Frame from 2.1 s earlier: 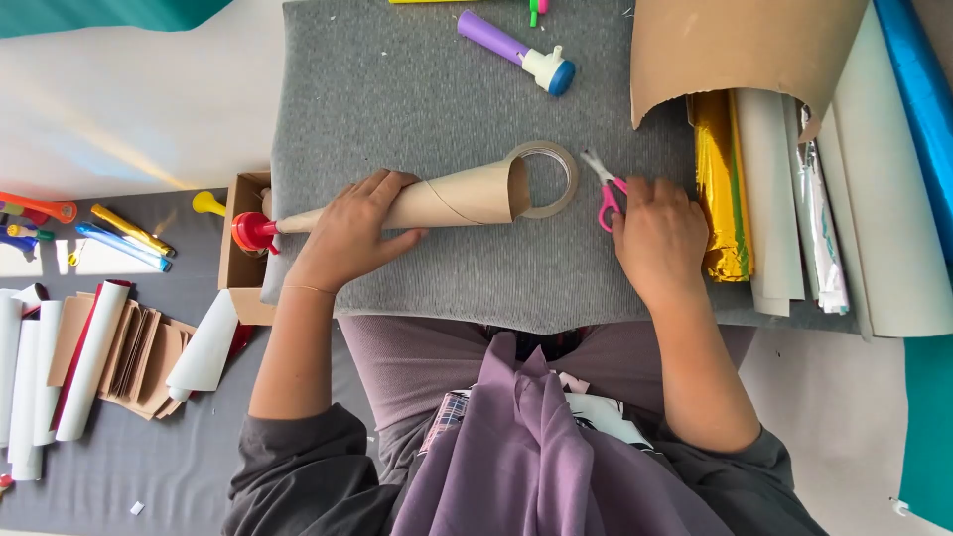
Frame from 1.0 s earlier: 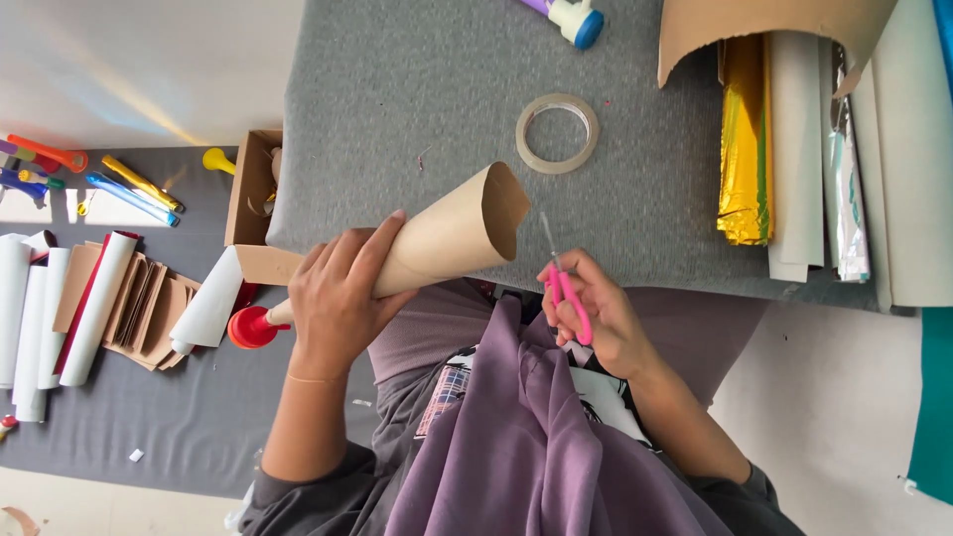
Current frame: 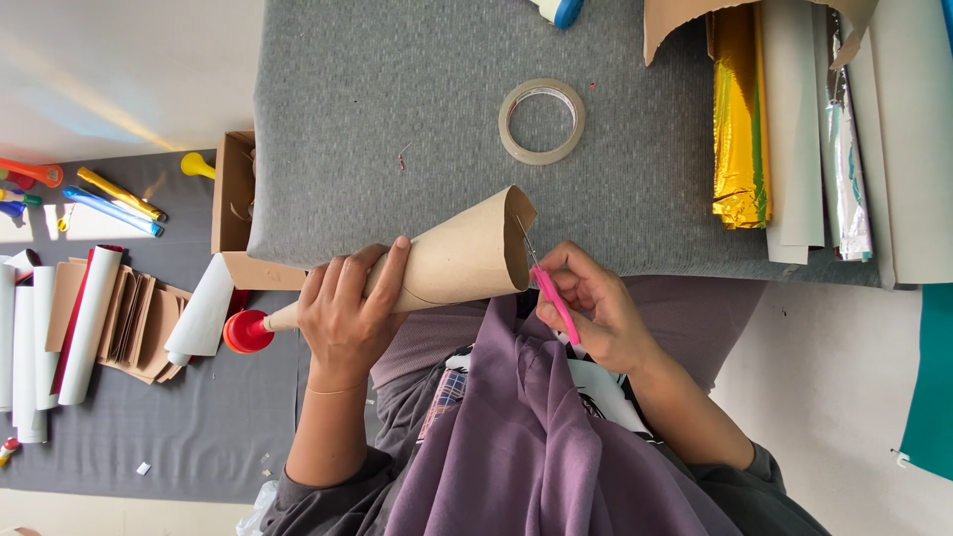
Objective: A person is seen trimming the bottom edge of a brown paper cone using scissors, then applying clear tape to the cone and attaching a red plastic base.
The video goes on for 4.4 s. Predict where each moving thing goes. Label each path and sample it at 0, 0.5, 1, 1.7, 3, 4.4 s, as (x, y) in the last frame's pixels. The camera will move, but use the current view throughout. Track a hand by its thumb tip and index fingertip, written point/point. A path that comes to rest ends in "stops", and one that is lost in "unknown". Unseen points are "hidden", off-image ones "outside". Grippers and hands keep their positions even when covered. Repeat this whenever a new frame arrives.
brown paper cone: (429, 268) (429, 267) (435, 273) (439, 278) (457, 275) (476, 303)
red horn mouthpiece with blue tube: (247, 332) (260, 332) (282, 334) (300, 339) hidden hidden
pink-handled scissors: (546, 287) (543, 286) (544, 287) (546, 289) (575, 284) (579, 294)
left hand: (419, 282)/(408, 236) (422, 280)/(406, 234) (439, 303)/(414, 237) (446, 315)/(421, 250) (440, 327)/(453, 274) (437, 345)/(476, 306)
right hand: (539, 303)/(537, 278) (532, 301)/(535, 279) (532, 303)/(535, 276) (532, 304)/(539, 278) (572, 299)/(571, 275) (566, 310)/(568, 286)

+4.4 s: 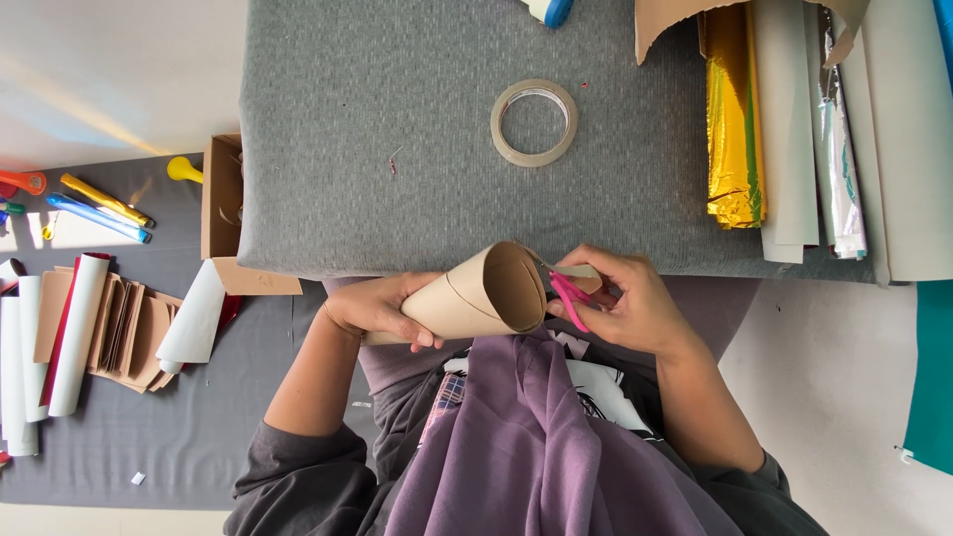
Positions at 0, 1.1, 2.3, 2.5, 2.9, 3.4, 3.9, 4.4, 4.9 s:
brown paper cone: (462, 299) (331, 158) (328, 94) (328, 99) (335, 98) (357, 58) (366, 77) (391, 71) outside
red horn mouthpiece with blue tube: hidden (326, 373) (549, 303) (552, 319) (546, 300) (540, 304) (534, 308) (529, 322) (512, 269)
pink-handled scissors: (563, 287) (630, 135) (621, 112) stops
left hand: (424, 343)/(462, 303) (330, 198)/(358, 187) (280, 88)/(346, 25) (285, 109)/(332, 30) (312, 57)/outside (411, 83)/(362, 20) (415, 137)/(415, 48) (465, 139)/(448, 49) (520, 18)/outside
right hand: (552, 304)/(552, 280) (628, 158)/(648, 134) (519, 262)/(486, 245) (523, 271)/(480, 256) (523, 266)/(493, 220) (509, 214)/(513, 170) (502, 253)/(486, 238) (502, 251)/(470, 245) (559, 23)/outside

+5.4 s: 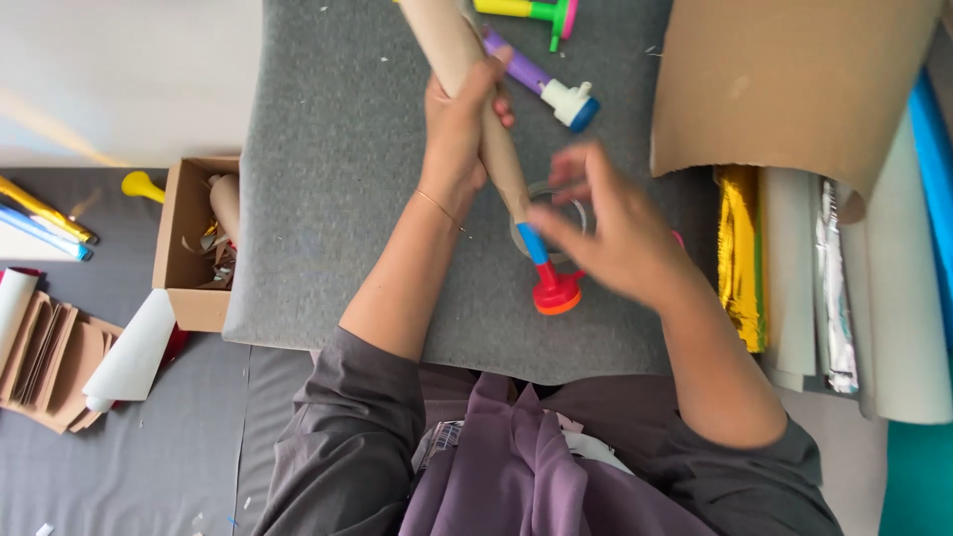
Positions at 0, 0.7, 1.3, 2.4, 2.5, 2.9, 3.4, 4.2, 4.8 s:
brown paper cone: (459, 67) (405, 69) (414, 70) (393, 71) (384, 68) (389, 66) (410, 68) (427, 68) (419, 62)
red horn mouthpiece with blue tube: (555, 289) (548, 210) (555, 211) (550, 205) (543, 202) (540, 209) (552, 214) (551, 232) (534, 204)
left hand: (501, 62)/(495, 40) (441, 55)/(425, 30) (453, 63)/(440, 33) (435, 60)/(429, 61) (433, 61)/(425, 65) (437, 63)/(422, 44) (449, 66)/(435, 44) (459, 62)/(459, 31) (452, 56)/(456, 45)
right hand: (536, 222)/(556, 169) (512, 200)/(540, 179) (519, 199)/(541, 183) (513, 198)/(541, 162) (523, 182)/(534, 165) (526, 185)/(536, 164) (517, 200)/(525, 191) (532, 192)/(508, 205) (520, 227)/(532, 172)

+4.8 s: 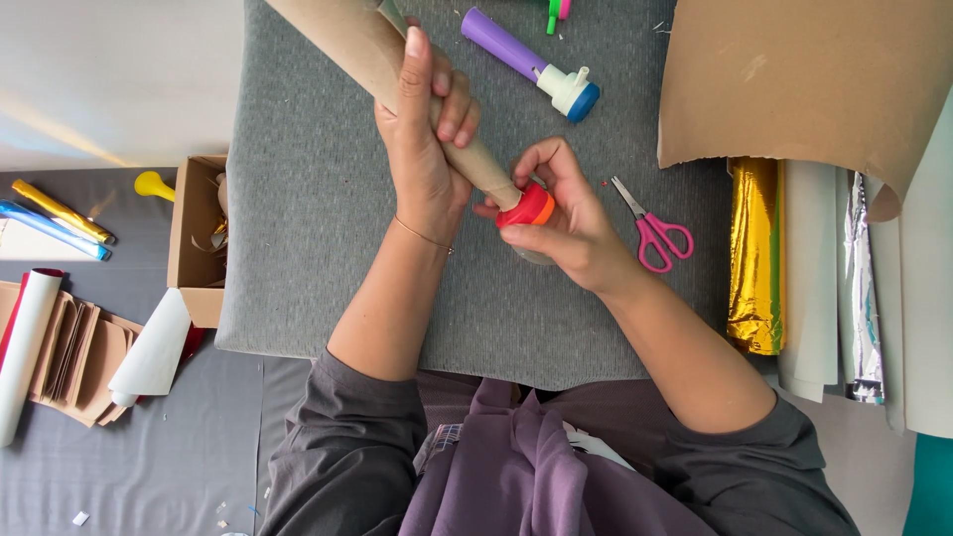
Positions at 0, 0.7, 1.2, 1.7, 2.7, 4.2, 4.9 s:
brown paper cone: (380, 60) (323, 56) (315, 63) (349, 63) (294, 81) (388, 54) (384, 72)
red horn mouthpiece with blue tube: (526, 208) (526, 215) (518, 195) (540, 218) (540, 271) (612, 120) (586, 159)
left hand: (416, 50)/(421, 33) (351, 39)/(371, 44) (384, 52)/(398, 68) (400, 56)/(387, 13) (236, 126)/(335, 116) (236, 35)/outside (235, 51)/(263, 11)
right hand: (511, 234)/(521, 172) (497, 220)/(488, 182) (490, 183)/(507, 158) (502, 191)/(513, 178) (504, 227)/(492, 240) (598, 119)/(590, 94) (535, 157)/(536, 112)

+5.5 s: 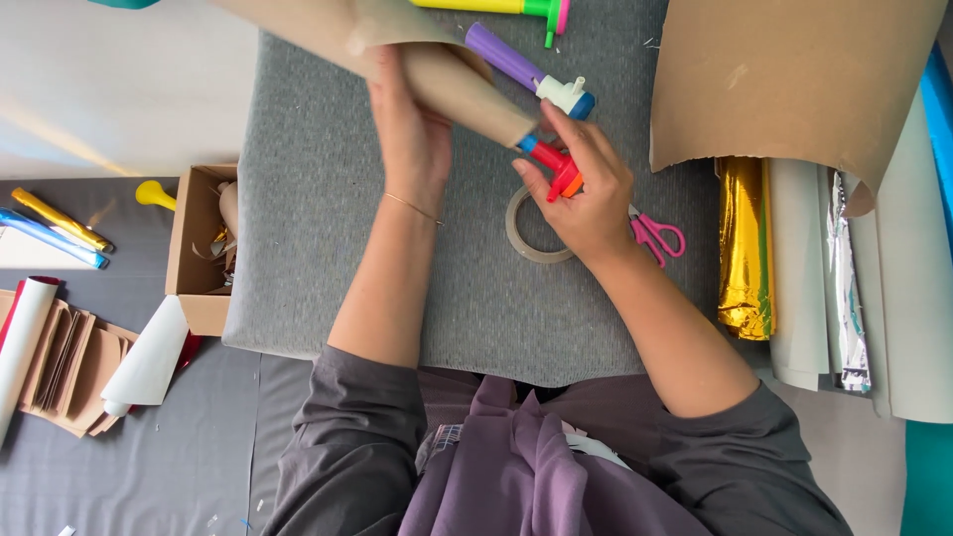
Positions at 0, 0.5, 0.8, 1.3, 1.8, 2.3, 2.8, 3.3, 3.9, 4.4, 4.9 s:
brown paper cone: (380, 45) (380, 59) (407, 60) (411, 63) (429, 60) (382, 71) (427, 69) (407, 75) (392, 113) (316, 148) (300, 147)
red horn mouthpiece with blue tube: (558, 170) (534, 187) (546, 182) (572, 166) (570, 186) (560, 182) (573, 177) (529, 197) (526, 188) (510, 219) (520, 228)
roll of clear tape: (545, 222) (545, 222) (545, 222) (545, 222) (545, 222) (545, 222) (545, 222) (545, 222) (545, 222) (545, 222) (592, 242)
left hand: (383, 52)/(400, 29) (382, 51)/(380, 24) (396, 53)/(396, 20) (423, 59)/(428, 20) (449, 75)/(464, 63) (403, 60)/(424, 12) (468, 67)/(456, 32) (475, 100)/(456, 80) (476, 184)/(461, 143) (368, 185)/(341, 174) (388, 215)/(375, 184)
right hand: (519, 164)/(545, 106) (498, 183)/(510, 160) (508, 171)/(516, 163) (537, 148)/(563, 125) (555, 140)/(549, 124) (532, 158)/(536, 146) (536, 147)/(540, 139) (518, 170)/(514, 159) (516, 184)/(514, 153) (479, 200)/(474, 174) (480, 209)/(472, 182)

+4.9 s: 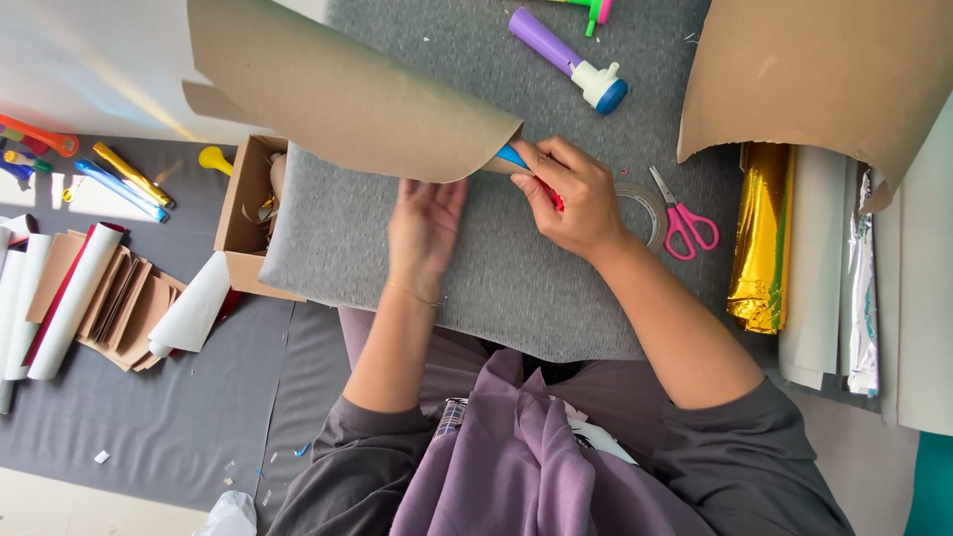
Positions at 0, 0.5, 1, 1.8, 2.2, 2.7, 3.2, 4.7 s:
brown paper cone: (357, 101) (345, 151) (326, 166) (287, 139) (347, 116) (546, 92) (395, 84) (326, 122)
red horn mouthpiece with blue tube: (551, 194) (512, 191) (525, 198) (513, 211) (537, 254) (508, 299) (512, 236) hidden
left hand: (427, 181)/(419, 152) (375, 176)/(389, 164) (386, 179)/(399, 165) (402, 156)/(413, 136) (472, 156)/(489, 148) (473, 167)/(489, 162) (430, 129)/(443, 123) (417, 125)/(422, 107)
right hand: (515, 171)/(511, 144) (501, 182)/(497, 174) (501, 187)/(497, 161) (485, 207)/(493, 197) (494, 175)/(504, 137) (687, 68)/(676, 50) (658, 74)/(671, 43) (487, 170)/(483, 154)

